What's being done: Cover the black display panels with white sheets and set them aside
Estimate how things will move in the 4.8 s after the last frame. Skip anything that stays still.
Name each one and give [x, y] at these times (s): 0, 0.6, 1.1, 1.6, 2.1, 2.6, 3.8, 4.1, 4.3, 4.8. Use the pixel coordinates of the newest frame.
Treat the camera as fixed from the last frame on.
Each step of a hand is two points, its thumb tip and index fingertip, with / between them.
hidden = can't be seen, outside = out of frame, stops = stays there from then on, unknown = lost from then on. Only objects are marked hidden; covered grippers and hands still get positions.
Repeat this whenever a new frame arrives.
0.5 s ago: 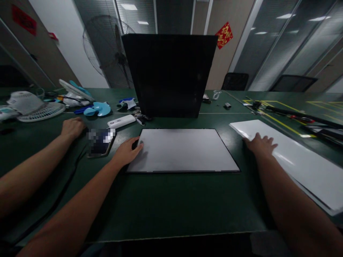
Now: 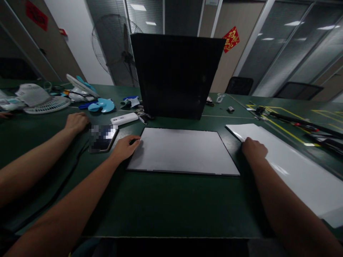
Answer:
glossy white sheet: [283, 159] [277, 156] [210, 142] [183, 153] [189, 149] [184, 150] [180, 150] stops
translucent white sheet: [333, 219] [333, 219] [333, 219] [333, 219] [333, 219] [333, 219] [333, 219] [284, 165] [280, 162] [219, 148]

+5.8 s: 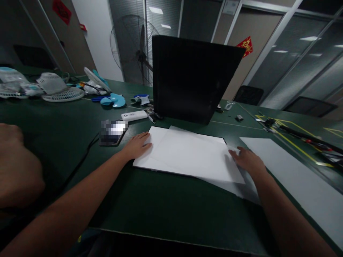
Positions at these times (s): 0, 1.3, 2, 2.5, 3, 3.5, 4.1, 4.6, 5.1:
translucent white sheet: [206, 158] [196, 159] [192, 159] [188, 155] [187, 153] [187, 153] [187, 153] hidden hidden
translucent white sheet: [295, 178] [295, 178] [295, 178] [295, 178] [295, 178] [295, 182] [227, 155] [199, 154] [192, 154]
right hand: [230, 150]/[238, 149] [232, 150]/[234, 142] [229, 146]/[233, 139] [229, 148]/[234, 138] unknown

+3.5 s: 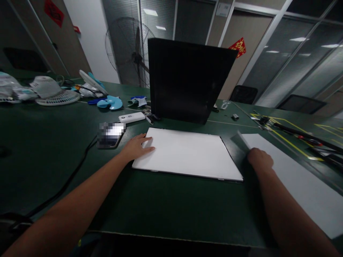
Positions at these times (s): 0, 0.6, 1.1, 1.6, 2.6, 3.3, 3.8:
translucent white sheet: [287, 176] [223, 153] [197, 154] [191, 153] [186, 153] stops
left hand: [154, 148]/[151, 138] [154, 148]/[151, 138] [154, 146]/[150, 137] [153, 144]/[150, 137] [148, 144]/[150, 136] [148, 145]/[149, 136] [151, 146]/[149, 136]
right hand: [250, 155]/[250, 156] [213, 158]/[215, 161] [220, 148]/[223, 146] [221, 151]/[235, 147] [224, 148]/[228, 147] [223, 149]/[229, 147] [229, 147]/[229, 150]

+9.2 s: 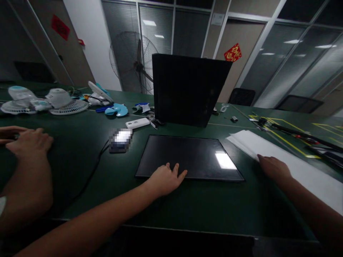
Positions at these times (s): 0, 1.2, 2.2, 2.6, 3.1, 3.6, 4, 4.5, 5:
translucent white sheet: hidden [265, 152] [280, 164] [231, 154] [208, 160] [196, 160] [188, 158] stops
left hand: [177, 180]/[185, 173] [154, 145]/[156, 138] [155, 144]/[154, 139] [155, 145]/[154, 139] [155, 145]/[154, 139] stops

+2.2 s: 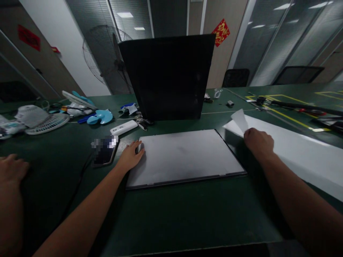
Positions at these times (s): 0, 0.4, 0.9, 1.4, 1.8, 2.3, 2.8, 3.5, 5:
glossy white sheet: hidden [288, 145] [288, 145] [288, 145] [288, 145] [288, 145] [289, 152] [275, 151] [206, 147]
translucent white sheet: [287, 148] [228, 148] [204, 156] [193, 157] [182, 157] stops
right hand: [247, 132]/[249, 136] [206, 157]/[201, 154] [214, 143]/[215, 141] [219, 142]/[226, 145] [227, 136]/[229, 134] [243, 137]/[248, 138] [242, 138]/[247, 136] [239, 136]/[242, 134] [199, 159]/[191, 150]

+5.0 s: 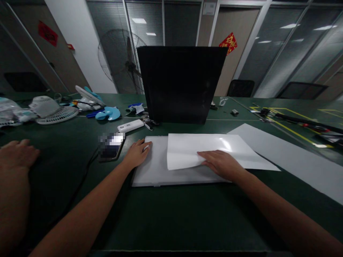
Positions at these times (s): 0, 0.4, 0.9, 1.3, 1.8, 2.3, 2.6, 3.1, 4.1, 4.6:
glossy white sheet: [214, 151] [199, 157] [193, 158] [191, 158] [188, 160] [186, 160] [186, 160] [186, 160] hidden hidden
translucent white sheet: [292, 155] [292, 155] [292, 155] [292, 155] [292, 155] [291, 158] [292, 162] [242, 156] [193, 162] [187, 161]
left hand: [148, 147]/[151, 143] [151, 148]/[151, 143] [154, 150]/[150, 143] [153, 151]/[147, 140] [151, 152]/[150, 143] [156, 153]/[150, 144] [156, 152]/[150, 143] [155, 152]/[149, 143] [155, 150]/[149, 142] [152, 150]/[149, 142]
right hand: [204, 163]/[197, 154] [210, 153]/[208, 145] [221, 149]/[230, 142] [228, 146]/[232, 140] [232, 142]/[233, 140] [241, 145]/[249, 142] [245, 146]/[246, 149] [217, 155]/[214, 155] [224, 147]/[229, 143] [225, 147]/[229, 143]

